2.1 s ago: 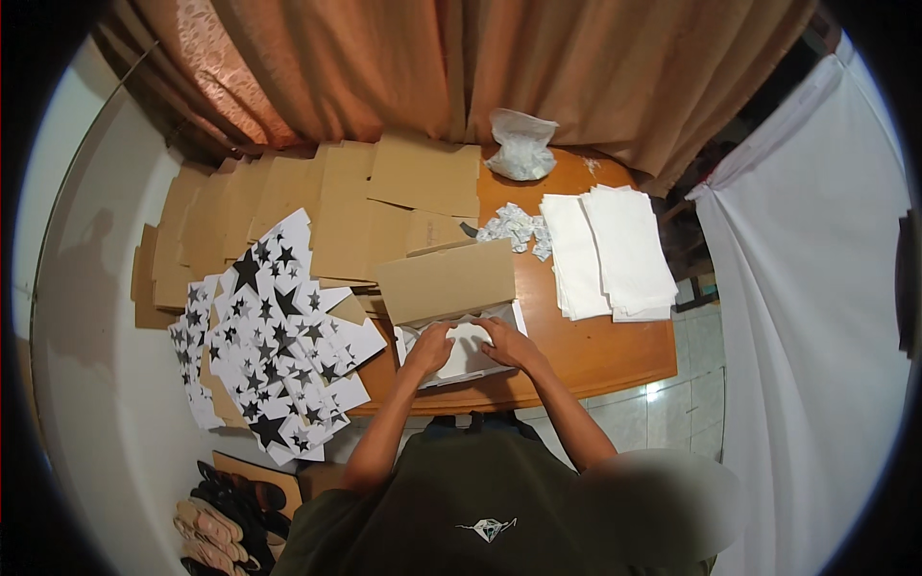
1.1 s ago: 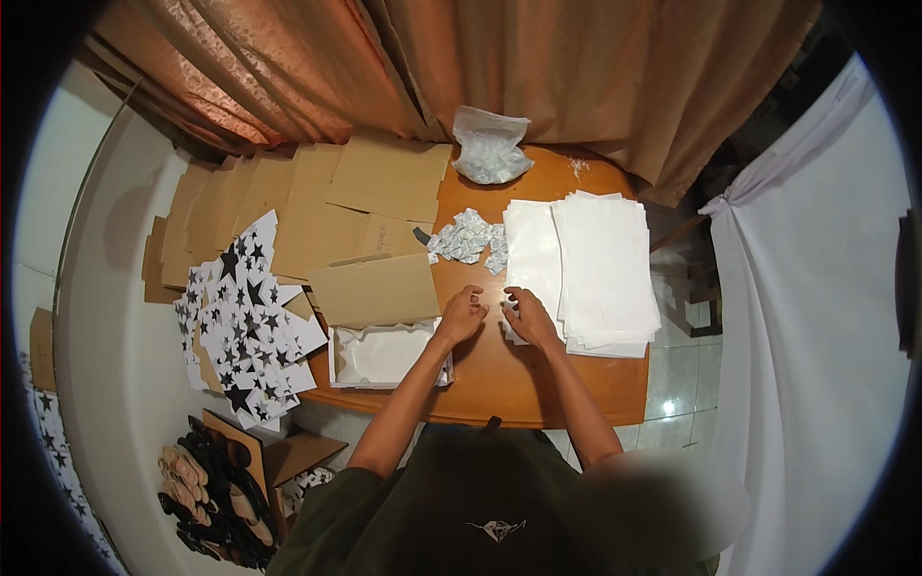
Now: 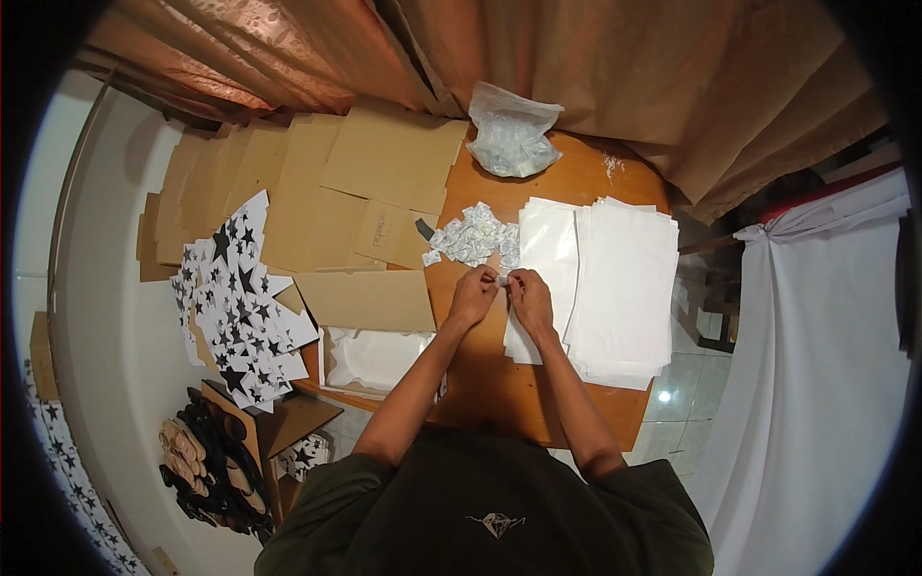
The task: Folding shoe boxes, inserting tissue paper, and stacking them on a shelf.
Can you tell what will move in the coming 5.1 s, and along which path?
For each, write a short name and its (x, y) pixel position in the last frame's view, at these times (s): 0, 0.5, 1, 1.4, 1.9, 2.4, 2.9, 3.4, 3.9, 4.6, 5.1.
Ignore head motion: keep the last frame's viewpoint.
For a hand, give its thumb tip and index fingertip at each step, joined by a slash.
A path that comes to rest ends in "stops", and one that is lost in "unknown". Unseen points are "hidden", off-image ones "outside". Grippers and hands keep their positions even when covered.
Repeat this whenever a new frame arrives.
white shoe box with black stars: (375, 337) (375, 337) (375, 337) (375, 337) (358, 341) (364, 342) (349, 372) (368, 371) (375, 363) (380, 358) (384, 354)
small white silica gel packet: (503, 281) (457, 324) (396, 344) (393, 352) (393, 352) (393, 352) (393, 352) hidden hidden hidden hidden
left hand: (495, 285)/(493, 275) (451, 324)/(447, 319) (387, 347)/(386, 341) (389, 350)/(386, 331) (339, 274)/(337, 255) (349, 275)/(347, 263) (335, 330)/(334, 326) (361, 385)/(356, 369) (367, 380)/(366, 366) (374, 385)/(378, 377) (384, 385)/(384, 380)
right hand: (513, 279)/(513, 276) (464, 323)/(464, 317) (401, 344)/(403, 339) (402, 344)/(407, 337) (387, 291)/(384, 269) (392, 277)/(386, 259) (377, 337)/(373, 326) (390, 390)/(387, 381) (399, 383)/(394, 376) (408, 393)/(399, 383) (411, 390)/(400, 382)

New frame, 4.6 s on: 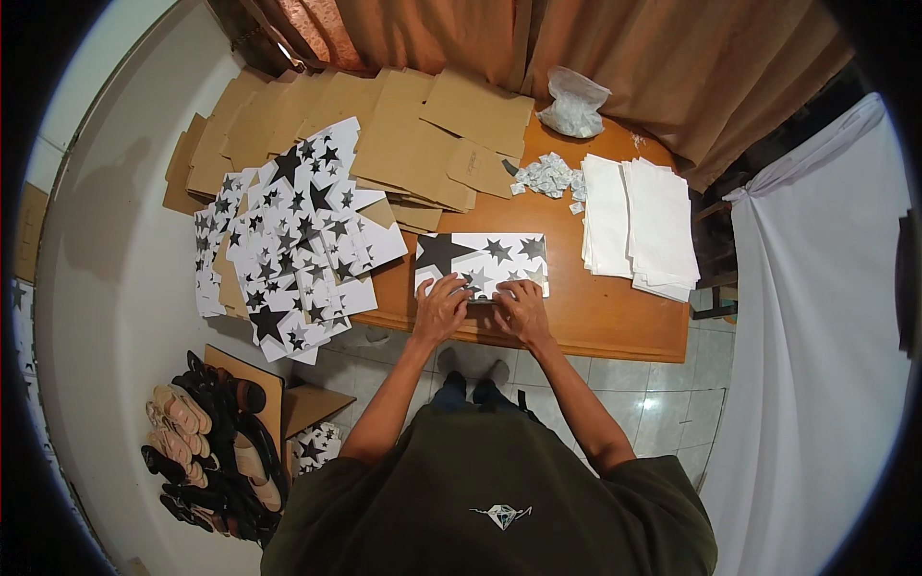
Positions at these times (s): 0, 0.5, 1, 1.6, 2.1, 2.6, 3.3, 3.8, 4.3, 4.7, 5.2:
white shoe box with black stars: (481, 266) (482, 266) (483, 265) (482, 266) (481, 267) (482, 267) (481, 268) (481, 266) (480, 266) (474, 268) (483, 290)
left hand: (463, 304)/(469, 294) (473, 305)/(473, 299) (475, 304)/(473, 296) (473, 304)/(474, 293) (474, 304)/(475, 298) (474, 306)/(477, 296) (474, 302)/(475, 297) (474, 301)/(475, 296) (484, 319)/(480, 314) (525, 323)/(501, 307) (512, 332)/(463, 326)
right hand: (500, 308)/(494, 295) (498, 310)/(494, 296) (495, 313)/(492, 298) (488, 305)/(487, 293) (493, 306)/(491, 296) (494, 310)/(490, 299) (496, 309)/(492, 299) (493, 311)/(489, 296) (542, 255)/(545, 238) (532, 238)/(524, 238) (535, 286)/(516, 254)

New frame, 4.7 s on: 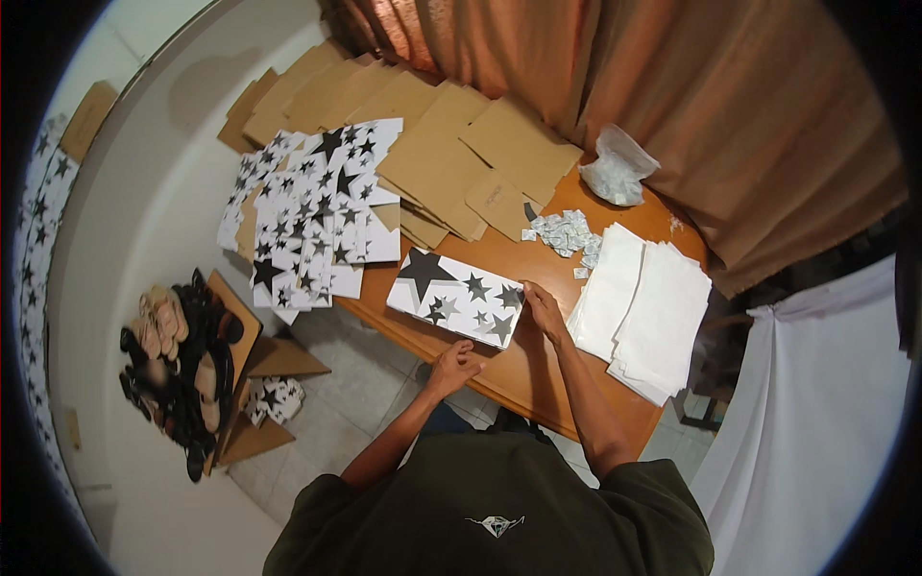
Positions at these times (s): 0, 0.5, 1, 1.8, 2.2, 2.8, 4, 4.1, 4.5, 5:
white shoe box with black stars: (457, 297) (446, 323) (305, 392) hidden hidden hidden hidden hidden hidden hidden
left hand: (483, 366)/(470, 342) (462, 369)/(419, 346) (354, 421)/(300, 415) unknown
right hand: (522, 289)/(519, 286) (495, 335)/(489, 298) (377, 368)/(352, 327) unknown

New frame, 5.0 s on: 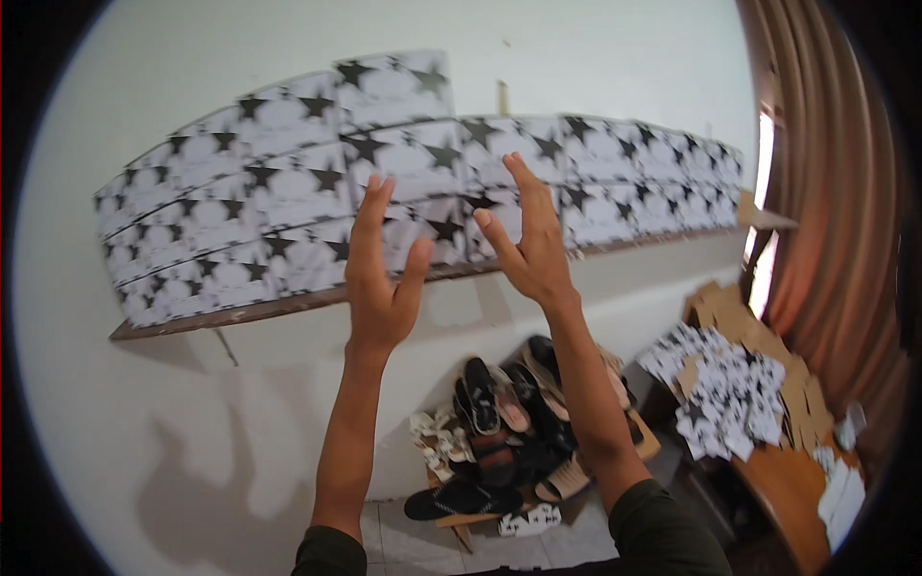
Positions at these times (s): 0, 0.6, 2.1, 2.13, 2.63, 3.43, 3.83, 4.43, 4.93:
white shoe box with black stars: (738, 392) (738, 392) (746, 385) (746, 387) (746, 386) (774, 366) (796, 375) (826, 384) (816, 418)
left hand: (423, 240)/(389, 185) (630, 444)/(627, 428) (736, 426)/(726, 418) (737, 427)/(726, 419) (736, 420)/(728, 416) (773, 356)/(769, 346) (794, 343)/(791, 336) (816, 394)/(811, 371) (805, 399)/(801, 398)
right hand: (480, 218)/(511, 162) (695, 459)/(713, 437) (758, 422)/(766, 412) (757, 423)/(765, 413) (757, 420)/(762, 411) (791, 390)/(802, 369) (807, 402)/(798, 394) (829, 400)/(820, 404) (831, 429)/(822, 436)

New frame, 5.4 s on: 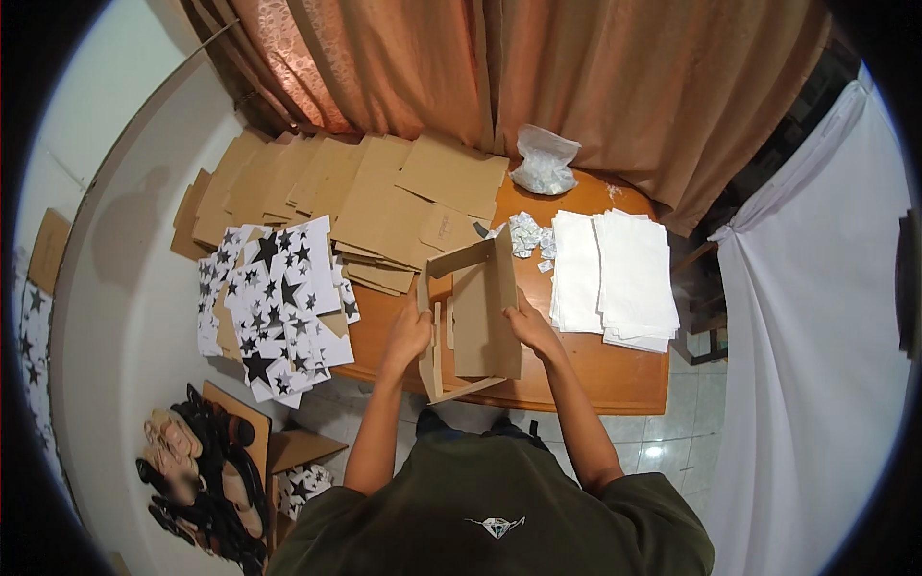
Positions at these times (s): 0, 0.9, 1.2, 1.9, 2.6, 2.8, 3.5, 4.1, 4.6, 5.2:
white shoe box with black stars: (470, 314) (455, 320) (445, 317) (432, 317) (426, 323) stops
left hand: (423, 312)/(416, 284) (428, 308)/(409, 281) (431, 311)/(404, 285) (422, 291)/(384, 267) (413, 299)/(373, 272) (417, 326)/(382, 299) (445, 354)/(398, 319) (457, 360)/(422, 325) (449, 358)/(421, 326) (447, 360)/(426, 331)
right hand: (505, 310)/(506, 286) (461, 329)/(477, 290) (449, 332)/(466, 289) (449, 335)/(447, 286) (439, 346)/(431, 299) (437, 344)/(431, 297) (449, 357)/(439, 303) (452, 344)/(441, 303) stops

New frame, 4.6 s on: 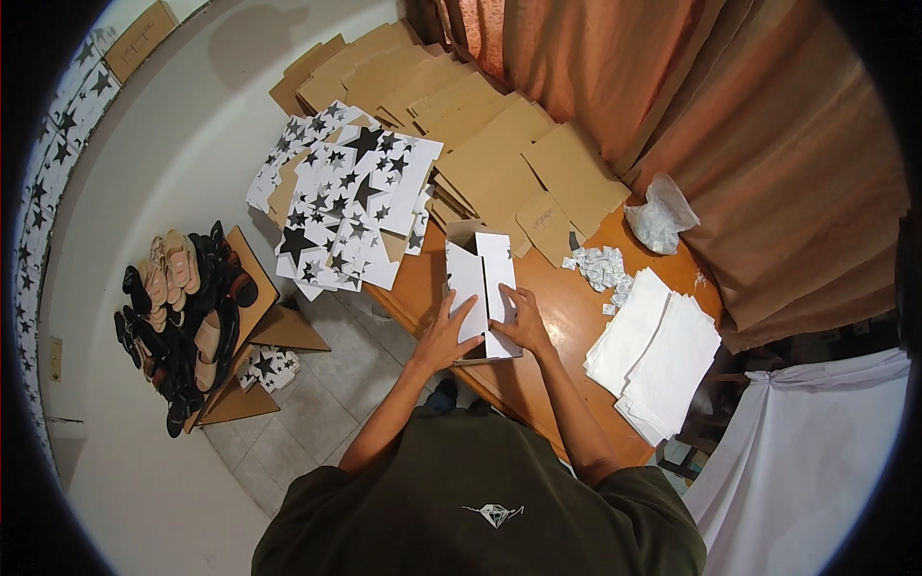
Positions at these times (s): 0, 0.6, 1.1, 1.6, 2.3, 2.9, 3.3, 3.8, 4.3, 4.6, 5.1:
white shoe box with black stars: (481, 292) (479, 296) (475, 301) (475, 301) (472, 305) (470, 307) (470, 306) (470, 307) (470, 306) (469, 304) (492, 309)
left hand: (482, 340)/(474, 296) (477, 339)/(475, 303) (480, 327)/(463, 274) (473, 310)/(457, 244) (480, 365)/(481, 349) (463, 347)/(467, 335) (460, 346)/(463, 334) (451, 356)/(466, 335) (460, 344)/(468, 327) (463, 338)/(431, 305) (450, 320)/(430, 301)
right hand: (491, 325)/(504, 286) (486, 329)/(502, 286) (487, 335)/(491, 280) (483, 334)/(485, 284) (483, 334)/(491, 286) (482, 331)/(491, 287) (481, 329)/(490, 287) (479, 330)/(489, 287) (480, 333)/(491, 289) (476, 332)/(503, 292) (516, 327)/(520, 281)

